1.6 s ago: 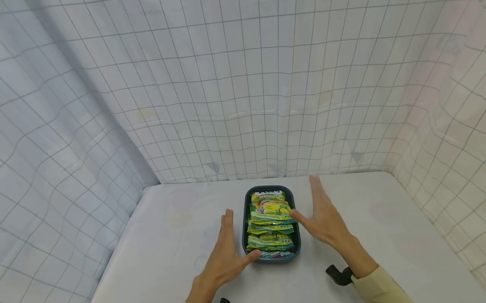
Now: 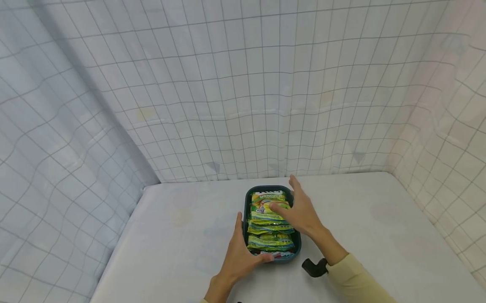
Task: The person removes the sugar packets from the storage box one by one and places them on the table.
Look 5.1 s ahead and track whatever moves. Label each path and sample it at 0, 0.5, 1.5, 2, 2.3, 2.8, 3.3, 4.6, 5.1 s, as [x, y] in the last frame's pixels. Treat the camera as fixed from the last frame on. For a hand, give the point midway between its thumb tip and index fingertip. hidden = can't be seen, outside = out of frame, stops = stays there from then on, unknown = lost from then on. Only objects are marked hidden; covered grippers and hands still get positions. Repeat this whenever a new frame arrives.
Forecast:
right hand: [273, 189] [269, 195] [266, 200] [265, 201] [265, 202] [264, 202] [264, 200] [267, 199] [272, 195]

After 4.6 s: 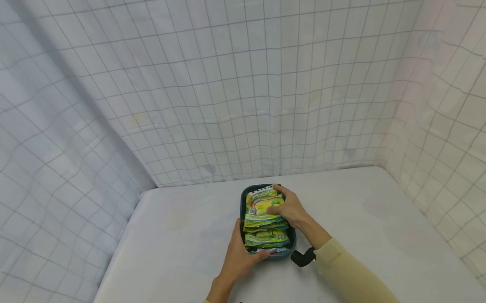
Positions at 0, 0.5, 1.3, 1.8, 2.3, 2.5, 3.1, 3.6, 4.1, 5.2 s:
green and yellow Fox's candy packet: [264, 207] [267, 203] [271, 191] [283, 187] [296, 185] [301, 186] [308, 193] [305, 198] [303, 200] [304, 204]
right hand: [261, 198] [266, 193] [275, 185] [289, 181] [302, 180] [306, 182] [313, 189] [310, 192] [307, 194] [312, 195]

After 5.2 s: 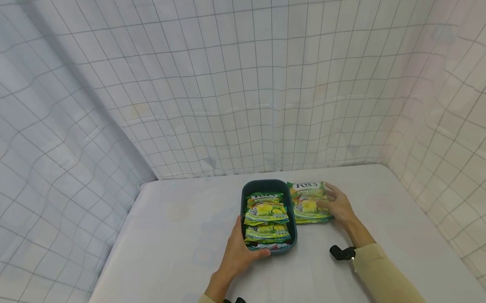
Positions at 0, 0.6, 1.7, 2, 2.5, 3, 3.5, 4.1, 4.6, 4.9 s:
right hand: [313, 192] [314, 187] [300, 178] [296, 176] [287, 175] [279, 176] [272, 180] [266, 187] [264, 191] [265, 193]

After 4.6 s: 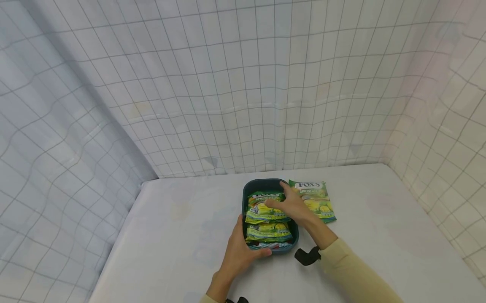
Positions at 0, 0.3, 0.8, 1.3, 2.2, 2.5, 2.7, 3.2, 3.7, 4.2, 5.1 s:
green and yellow Fox's candy packet: [267, 208] [267, 208] [266, 207] [265, 207] [265, 206] [266, 206] [267, 206] [267, 207] [269, 205] [272, 199] [285, 194]
right hand: [265, 190] [266, 192] [267, 193] [267, 193] [261, 195] [262, 195] [264, 194] [264, 195] [267, 194] [273, 189] [284, 183]

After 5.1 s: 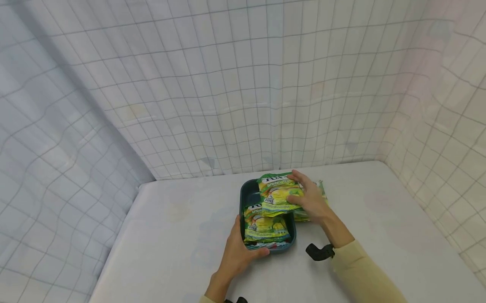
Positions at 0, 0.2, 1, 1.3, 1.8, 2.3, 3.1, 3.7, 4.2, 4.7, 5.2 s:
green and yellow Fox's candy packet: [281, 194] [286, 192] [304, 187] [313, 183] [325, 181] [336, 184] [345, 191] [345, 196] stops
right hand: [281, 183] [286, 182] [309, 179] [318, 176] [330, 175] [341, 177] [350, 185] [348, 190] [347, 192] [351, 189] [345, 182]

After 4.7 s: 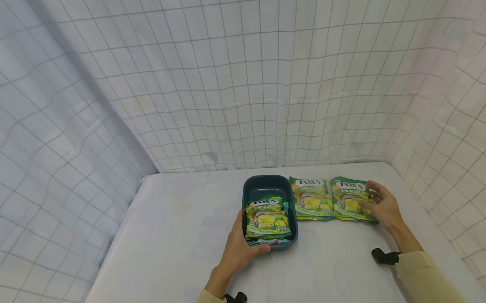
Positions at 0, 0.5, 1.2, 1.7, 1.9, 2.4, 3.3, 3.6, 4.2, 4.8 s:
right hand: [355, 189] [350, 183] [335, 179] [321, 176] [315, 176] [301, 177] [278, 185] [274, 189] [267, 198] [265, 203]

